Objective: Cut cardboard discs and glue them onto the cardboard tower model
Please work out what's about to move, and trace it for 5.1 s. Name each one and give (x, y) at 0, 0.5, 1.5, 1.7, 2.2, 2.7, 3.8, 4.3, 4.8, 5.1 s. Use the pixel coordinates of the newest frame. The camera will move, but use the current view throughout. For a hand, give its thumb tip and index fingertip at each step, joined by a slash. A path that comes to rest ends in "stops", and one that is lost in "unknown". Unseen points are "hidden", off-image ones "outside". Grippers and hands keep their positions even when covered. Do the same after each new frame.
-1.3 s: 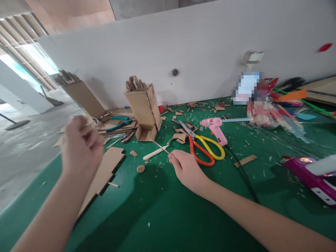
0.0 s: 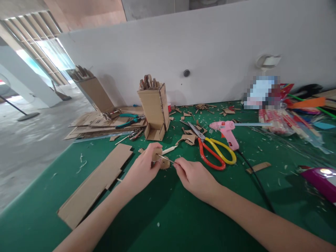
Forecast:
large cardboard disc: (156, 157) (156, 155) hidden hidden (164, 157) (162, 150) (168, 160) (166, 159) (163, 159) (168, 162)
left hand: (158, 159)/(161, 149) (159, 158)/(160, 149) (157, 161)/(161, 156) (157, 160)/(162, 155) (162, 158)/(166, 148) (161, 154)/(165, 146) (175, 167)/(165, 139) (152, 151)/(153, 142) (165, 159)/(165, 143) (173, 164)/(172, 159)
right hand: (176, 165)/(176, 170) (176, 166)/(175, 171) (173, 167)/(175, 178) (172, 166)/(174, 178) (173, 162)/(171, 174) unknown

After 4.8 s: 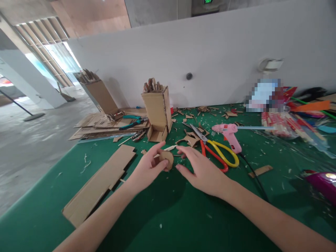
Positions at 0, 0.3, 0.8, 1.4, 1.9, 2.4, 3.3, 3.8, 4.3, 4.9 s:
thin pointed rod: hidden hidden hidden (174, 156) (174, 156) (174, 156) (183, 149) (176, 154) (169, 146) (166, 145)
large cardboard disc: (166, 160) (171, 163) (174, 164) (181, 165) (181, 169) (182, 170) (179, 171) stops
long notched cardboard sheet: (98, 185) (98, 185) (98, 185) (101, 182) (93, 173) (77, 182) stops
wooden dowel stick: (122, 181) (122, 181) (122, 181) (117, 168) (113, 159) (167, 180) (158, 181) stops
cardboard tower model: (157, 111) (157, 111) (157, 111) (157, 111) (157, 111) (157, 111) (158, 111) (167, 113) stops
left hand: (168, 160)/(168, 144) (176, 166)/(175, 161) (173, 165)/(175, 160) (133, 175)/(142, 172) (112, 163)/(114, 162) (159, 183)/(162, 182) (165, 138)/(164, 139) (156, 144)/(157, 139) (159, 143)/(160, 140) (159, 143)/(162, 141)
right hand: (179, 165)/(174, 148) (177, 170)/(167, 158) (179, 172)/(170, 161) (184, 171)/(179, 162) (183, 166)/(179, 162) (182, 169)/(182, 165) (193, 153)/(190, 151) (195, 164)/(181, 155) (176, 151)/(176, 153) (176, 152)/(173, 152)

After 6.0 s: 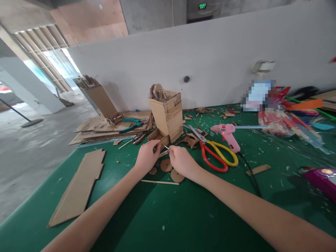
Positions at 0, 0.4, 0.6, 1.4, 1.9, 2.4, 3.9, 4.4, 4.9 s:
thin pointed rod: (166, 147) (164, 146) (164, 145) (167, 147) (166, 146) hidden (157, 140) (160, 138) (164, 141)
left hand: (159, 145)/(162, 145) (159, 145)/(162, 144) (159, 145)/(162, 143) (159, 146)/(162, 140) (159, 145)/(163, 141) (159, 146)/(162, 143) (154, 133)/(155, 132) (153, 137)/(155, 136) (155, 143)/(157, 141)
right hand: (170, 150)/(169, 156) (173, 154)/(169, 153) (171, 154)/(168, 153) (169, 150)/(171, 155) (169, 149)/(169, 156) (164, 147)/(162, 152) (161, 148)/(159, 148) (169, 140)/(166, 140) (176, 136)/(172, 138)

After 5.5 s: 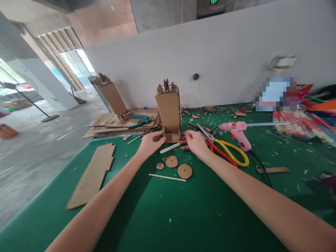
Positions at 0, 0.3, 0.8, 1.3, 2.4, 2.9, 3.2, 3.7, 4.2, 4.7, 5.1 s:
thin pointed rod: (173, 137) (172, 137) (164, 136) (164, 137) (161, 137) (161, 136) (162, 136) (161, 135) (168, 136) (175, 137) (176, 140)
left hand: (165, 138)/(164, 131) (163, 138)/(164, 132) (157, 133)/(159, 130) (156, 133)/(160, 128) (158, 131)/(160, 130) (157, 132)/(159, 130) (157, 132)/(159, 130) (156, 134)/(159, 128) (161, 138)/(164, 138) (168, 139)/(169, 139) (171, 138)/(172, 140)
right hand: (183, 131)/(179, 135) (182, 134)/(177, 136) (173, 142)/(170, 142) (168, 145)/(166, 136) (167, 145)/(164, 141) (166, 144)/(165, 141) (165, 141)/(165, 140) (167, 143)/(165, 139) (171, 142)/(166, 136) (181, 139)/(175, 131) (180, 139)/(176, 136)

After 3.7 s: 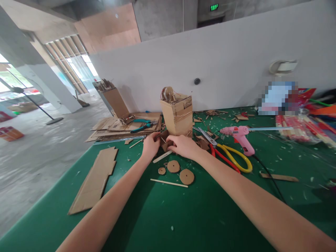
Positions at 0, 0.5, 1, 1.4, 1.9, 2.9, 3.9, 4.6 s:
thin pointed rod: (163, 140) (170, 141) (177, 142) (178, 144) (179, 144) (179, 143) hidden hidden
cardboard tower model: (177, 116) (175, 117) (168, 118) (169, 118) stops
left hand: (158, 138)/(161, 132) (163, 142)/(166, 142) (170, 143)/(171, 144) (173, 143)/(174, 145) (173, 142)/(175, 146) (174, 142)/(176, 145) (181, 146)/(182, 143) (182, 146)/(182, 144)
right hand: (169, 147)/(167, 143) (173, 147)/(168, 141) (183, 144)/(177, 135) (182, 143)/(177, 141) (183, 143)/(179, 142) (184, 142)/(180, 143) (186, 142)/(182, 143) (186, 143)/(183, 146)

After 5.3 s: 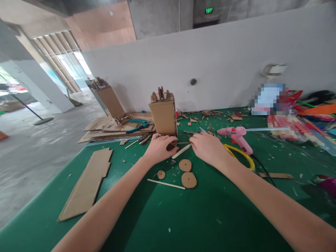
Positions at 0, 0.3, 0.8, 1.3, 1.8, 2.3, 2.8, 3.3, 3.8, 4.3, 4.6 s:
thin pointed rod: (183, 143) (192, 139) (197, 119) (194, 132) (190, 157) (190, 153) (186, 155) (185, 154) (185, 153) stops
cardboard tower model: (164, 118) (163, 117) (166, 120) (174, 120) (161, 122) stops
left hand: (177, 148)/(177, 141) (175, 147)/(176, 142) (156, 124)/(156, 118) (171, 130)/(168, 118) (169, 136)/(147, 118) (178, 149)/(179, 141) (176, 145)/(179, 146) (177, 143)/(180, 146) (177, 146)/(180, 146) (178, 145)/(181, 145) (180, 144)/(181, 145)
right hand: (193, 143)/(191, 148) (203, 142)/(205, 149) (206, 118)/(209, 127) (202, 126)/(204, 135) (200, 164)/(200, 164) (196, 164)/(197, 162) (187, 167)/(192, 167) (186, 164)/(190, 169) (186, 163)/(188, 166) (186, 159)/(190, 165) (186, 158)/(190, 164)

